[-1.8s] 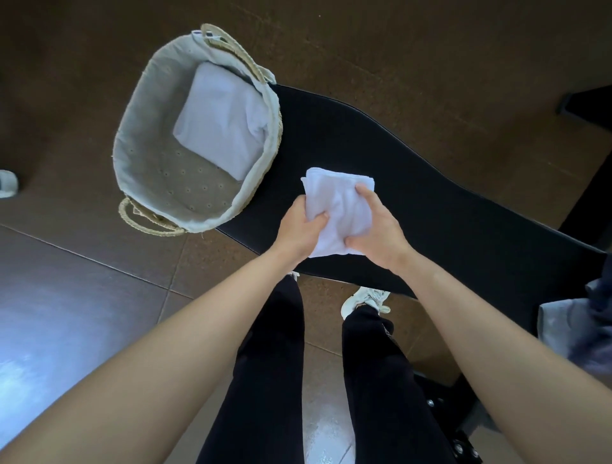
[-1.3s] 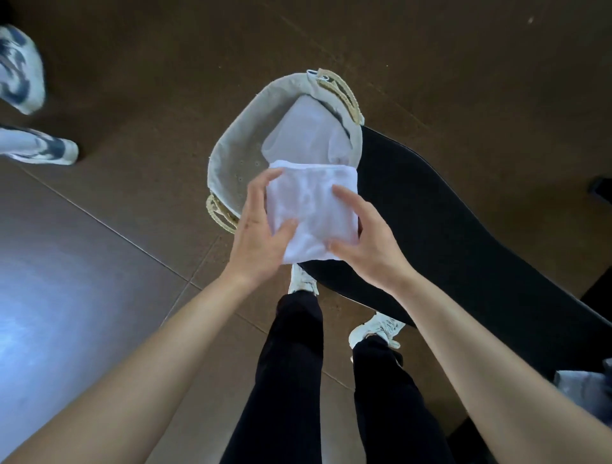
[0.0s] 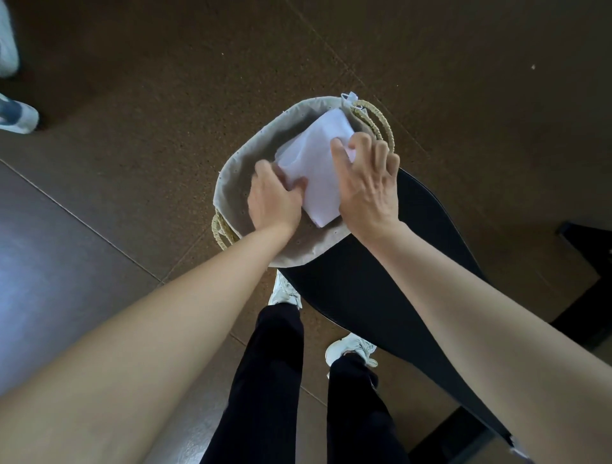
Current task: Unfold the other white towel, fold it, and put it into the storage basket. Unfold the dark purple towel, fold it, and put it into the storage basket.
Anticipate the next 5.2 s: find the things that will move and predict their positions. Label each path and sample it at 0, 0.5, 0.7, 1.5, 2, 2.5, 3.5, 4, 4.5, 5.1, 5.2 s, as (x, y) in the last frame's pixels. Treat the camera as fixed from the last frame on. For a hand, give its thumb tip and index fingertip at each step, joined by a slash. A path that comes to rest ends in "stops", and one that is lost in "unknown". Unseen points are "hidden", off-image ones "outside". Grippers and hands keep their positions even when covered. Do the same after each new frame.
white towel: (318, 165) (319, 169) (319, 166) (330, 181) stops
dark purple towel: (557, 455) (557, 455) (557, 455) (557, 455) (557, 455) (562, 438) (586, 439) outside (588, 430) (534, 410) (535, 404)
left hand: (300, 178)/(280, 176) (332, 207)/(305, 152) (338, 210)/(306, 148) (401, 326)/(406, 314) (526, 436)/(526, 434) (568, 459)/(578, 445) outside outside outside (604, 444)/(587, 448) (606, 453)/(581, 455)
right hand: (361, 183)/(344, 147) (344, 170)/(331, 129) (343, 168)/(325, 126) (428, 370)/(430, 352) (552, 453)/(574, 455) outside outside outside outside outside outside

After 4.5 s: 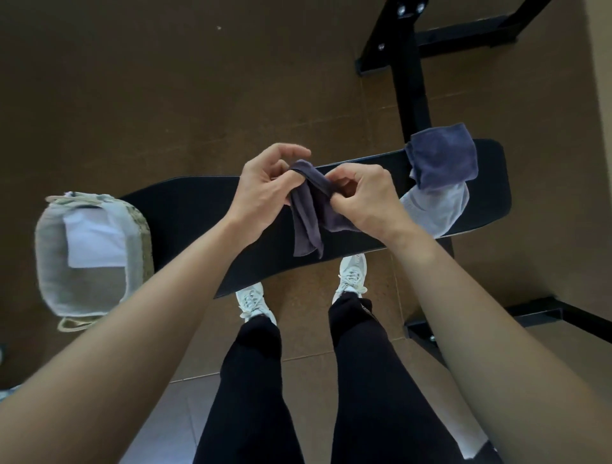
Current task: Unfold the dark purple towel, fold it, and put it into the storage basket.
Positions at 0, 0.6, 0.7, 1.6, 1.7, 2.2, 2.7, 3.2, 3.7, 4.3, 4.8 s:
dark purple towel: (316, 203) (248, 234) (242, 231) (207, 111) (221, 123) (258, 223) (262, 226) (269, 220) (274, 224) (266, 221) (264, 221)
left hand: (298, 177)/(307, 161) (207, 227)/(212, 235) (205, 231)/(212, 242) (24, 81)/(32, 105) (61, 112)/(69, 128) (215, 288)/(220, 285) (258, 253)/(239, 224) (252, 239)/(236, 219) (267, 200)/(253, 172) (305, 247)/(300, 197) (371, 233)/(360, 224)
right hand: (332, 195)/(321, 183) (228, 220)/(217, 224) (227, 224)/(219, 224) (334, 82)/(331, 66) (347, 102)/(339, 87) (336, 274)/(329, 252) (320, 212)/(325, 187) (333, 202)/(335, 183) (333, 180)/(341, 154) (372, 205)/(375, 210) (361, 214)/(366, 217)

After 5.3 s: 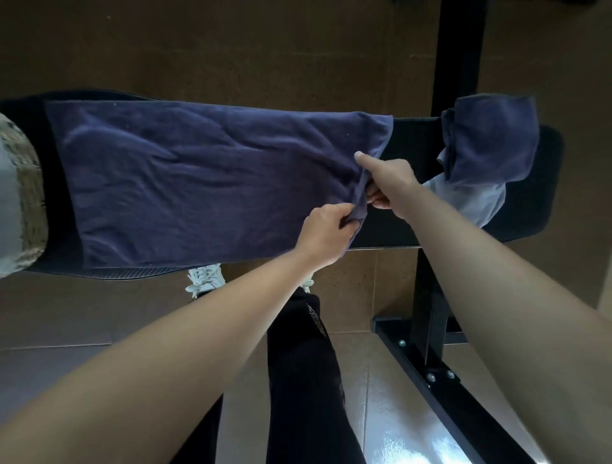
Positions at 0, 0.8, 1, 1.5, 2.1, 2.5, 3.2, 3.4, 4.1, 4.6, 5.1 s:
dark purple towel: (220, 184) (174, 188) (150, 192) (121, 197) (116, 186) (139, 172) (163, 180) (176, 199) (149, 184) (155, 174) (167, 170)
left hand: (353, 222)/(347, 232) (240, 251)/(243, 257) (179, 257)/(179, 254) (121, 274)/(119, 275) (83, 257)/(83, 263) (78, 248)/(68, 252) (118, 266)/(110, 273) (123, 289)/(108, 287) (76, 224)/(78, 216) (55, 163)/(70, 173) (117, 200)/(91, 202)
right hand: (357, 155)/(360, 179) (251, 105)/(257, 104) (173, 103)/(182, 102) (57, 119)/(59, 121) (17, 113)/(37, 92) (178, 178)/(190, 149) (252, 236)/(258, 241) (266, 253)/(279, 247) (224, 187)/(228, 186) (220, 125)/(224, 132) (228, 160)/(244, 143)

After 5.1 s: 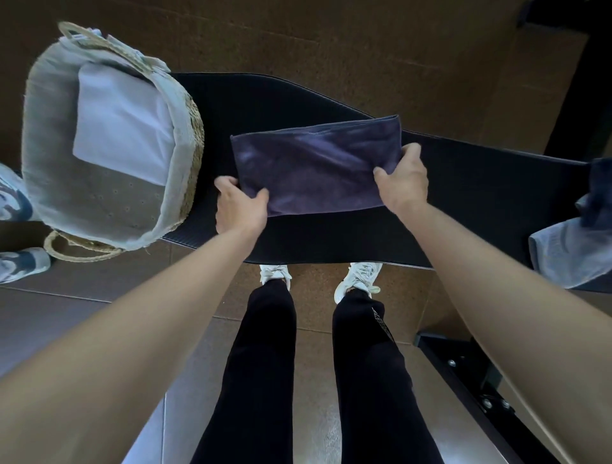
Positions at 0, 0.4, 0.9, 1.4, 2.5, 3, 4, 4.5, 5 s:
dark purple towel: (318, 167) (328, 199) (325, 195) (328, 189) (353, 192) (349, 189) (325, 187) (306, 184) (198, 197)
left hand: (265, 188)/(237, 184) (258, 214)/(254, 210) (257, 218)/(255, 214) (262, 190)/(236, 187) (322, 198)/(314, 181) (309, 183)/(306, 186) (332, 187)/(323, 187) (288, 176)/(298, 178) (171, 197)/(171, 194)
right hand: (378, 168)/(397, 154) (394, 211)/(407, 199) (325, 184)/(315, 158) (350, 224)/(342, 187) (353, 188)/(347, 187) (385, 190)/(404, 186) (331, 187)/(310, 169) (324, 181)/(317, 187) (216, 190)/(216, 179)

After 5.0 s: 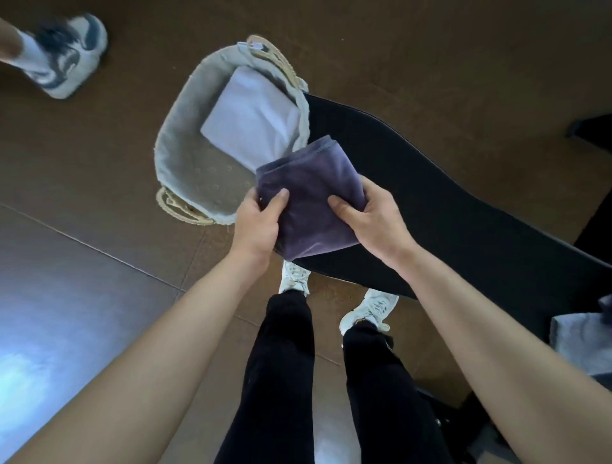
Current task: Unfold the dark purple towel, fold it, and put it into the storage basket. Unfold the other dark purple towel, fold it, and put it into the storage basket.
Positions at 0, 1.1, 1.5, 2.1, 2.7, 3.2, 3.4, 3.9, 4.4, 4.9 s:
dark purple towel: (310, 199) (221, 174) (238, 167) (245, 163) (237, 165) (217, 167) stops
dark purple towel: (606, 309) (606, 309) (606, 309) (606, 309) (606, 309) (606, 309) (606, 309) (606, 309) outside outside
left hand: (286, 192)/(282, 189) (190, 191)/(161, 149) (238, 210)/(213, 153) (229, 184)/(223, 141) (262, 195)/(228, 131) (417, 281)/(429, 277) (484, 300)/(494, 298) outside outside outside
right hand: (333, 199)/(332, 189) (240, 172)/(212, 136) (249, 173)/(226, 121) (263, 177)/(237, 121) (318, 216)/(325, 169) (465, 322)/(465, 302) (535, 341)/(531, 330) outside outside outside

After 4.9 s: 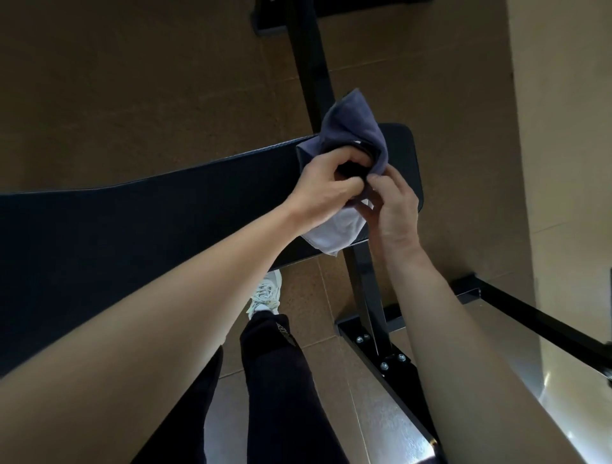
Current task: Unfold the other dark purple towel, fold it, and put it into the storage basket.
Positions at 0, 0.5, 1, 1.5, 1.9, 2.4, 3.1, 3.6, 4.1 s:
dark purple towel: (346, 139) (198, 228) (81, 285) (124, 269) (119, 266) (112, 270) (93, 269) (63, 265) outside
left hand: (357, 185)/(368, 172) (200, 237)/(204, 240) (39, 285)/(20, 313) (81, 270)/(67, 258) (72, 269)/(82, 262) (95, 294)/(95, 286) (68, 295)/(68, 294) outside outside
right hand: (367, 181)/(359, 169) (239, 239)/(224, 246) (160, 271)/(145, 279) (192, 256)/(189, 263) (114, 268)/(114, 265) (98, 293)/(91, 298) (100, 280)/(93, 283) (144, 239)/(147, 242) (115, 121)/(108, 124)

